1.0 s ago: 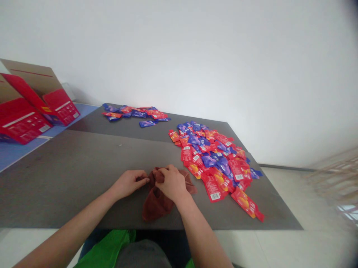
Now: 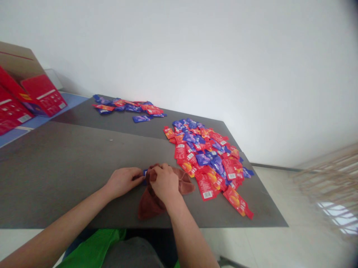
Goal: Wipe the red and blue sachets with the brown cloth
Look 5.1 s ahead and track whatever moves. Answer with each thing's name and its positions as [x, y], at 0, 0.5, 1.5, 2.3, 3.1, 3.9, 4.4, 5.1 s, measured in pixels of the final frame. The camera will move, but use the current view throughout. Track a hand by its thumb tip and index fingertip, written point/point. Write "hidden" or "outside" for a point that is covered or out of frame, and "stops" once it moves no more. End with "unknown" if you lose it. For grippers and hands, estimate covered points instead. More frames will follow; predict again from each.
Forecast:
brown cloth: [157, 195] [152, 193] [153, 192] [167, 190] [157, 191] [170, 212] stops
blue sachet: [145, 173] hidden hidden [155, 175] [149, 172] [163, 175] [163, 175] [164, 163]
left hand: [145, 177]/[139, 181] [145, 177]/[140, 180] [146, 177]/[139, 181] [147, 176]/[139, 181] [146, 177]/[138, 181] [135, 177]/[137, 171] [150, 180]/[156, 172] [157, 167]/[153, 167]
right hand: [156, 174]/[157, 173] [147, 174]/[149, 173] [152, 173]/[154, 171] [170, 167]/[171, 168] [161, 170]/[163, 170] [168, 195]/[168, 198] stops

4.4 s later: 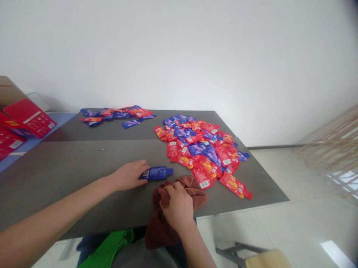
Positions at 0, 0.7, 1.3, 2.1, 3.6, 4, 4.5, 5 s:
brown cloth: [168, 208] [167, 208] [159, 190] [150, 195] [164, 191] stops
blue sachet: [157, 173] [156, 162] [145, 177] hidden [148, 177] stops
left hand: [145, 181]/[151, 173] [151, 168]/[148, 168] [145, 178]/[143, 186] [145, 178]/[142, 187] [145, 177]/[136, 187] stops
right hand: [163, 193]/[165, 194] [165, 194]/[165, 194] [160, 173]/[161, 171] [147, 173]/[150, 173] [164, 170]/[166, 171] [160, 170]/[162, 171] [163, 168]/[165, 169] [163, 167]/[166, 169]

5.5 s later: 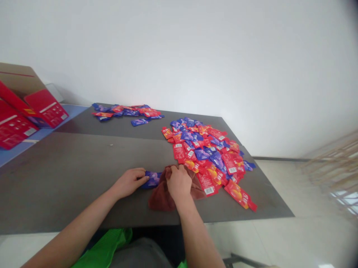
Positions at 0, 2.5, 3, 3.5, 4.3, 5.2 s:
brown cloth: [167, 192] hidden hidden [180, 195] [152, 185] [133, 192]
blue sachet: [139, 122] [138, 117] [139, 119] [135, 128] [132, 172] hidden
left hand: [150, 177]/[141, 185] [137, 123]/[132, 120] [138, 128]/[135, 125] [133, 135]/[133, 136] [139, 169]/[136, 174] [138, 172]/[138, 173]

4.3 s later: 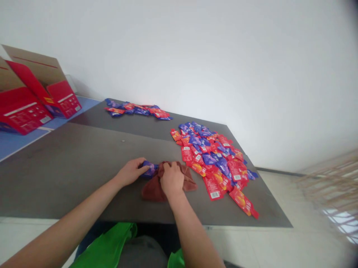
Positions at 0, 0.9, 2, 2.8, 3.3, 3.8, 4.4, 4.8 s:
brown cloth: [161, 185] [144, 189] [156, 191] [160, 187] [158, 189] [160, 190] [153, 198] [176, 212]
blue sachet: [150, 169] hidden [148, 176] [150, 176] [149, 177] [151, 177] [158, 177] [162, 178]
left hand: [151, 168]/[147, 171] [149, 170]/[148, 171] [149, 170]/[146, 174] [150, 170]/[147, 174] [150, 171]/[147, 175] [150, 171]/[148, 175] [151, 174]/[149, 178] [152, 175]/[149, 178]
right hand: [166, 170]/[165, 168] [147, 175]/[149, 170] [161, 175]/[160, 173] [164, 170]/[165, 169] [160, 172]/[162, 171] [162, 172]/[164, 171] [155, 177]/[158, 176] [184, 188]/[184, 188]

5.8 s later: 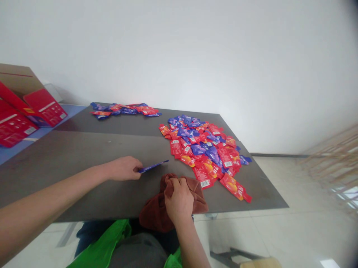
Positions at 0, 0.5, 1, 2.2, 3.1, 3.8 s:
brown cloth: [164, 205] [165, 202] [144, 179] [152, 171] [153, 178] [153, 180]
blue sachet: [153, 167] [154, 158] hidden [139, 164] [138, 167] [143, 165]
left hand: [140, 175]/[138, 177] [147, 164]/[142, 169] [132, 173]/[128, 180] [132, 173]/[132, 179] [136, 171]/[130, 178] [133, 167]/[127, 170]
right hand: [170, 184]/[170, 186] [167, 182]/[168, 180] [134, 163]/[133, 161] [151, 155]/[151, 155] [148, 160]/[149, 160] [155, 160]/[156, 160]

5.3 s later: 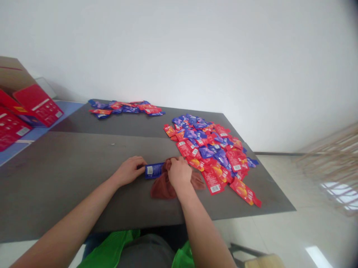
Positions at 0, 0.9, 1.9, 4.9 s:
brown cloth: [169, 183] [153, 189] [157, 187] hidden
blue sachet: [155, 170] hidden [149, 171] [196, 181]
right hand: [171, 165]/[170, 165] [157, 168]/[157, 167] [162, 167]/[161, 167] unknown

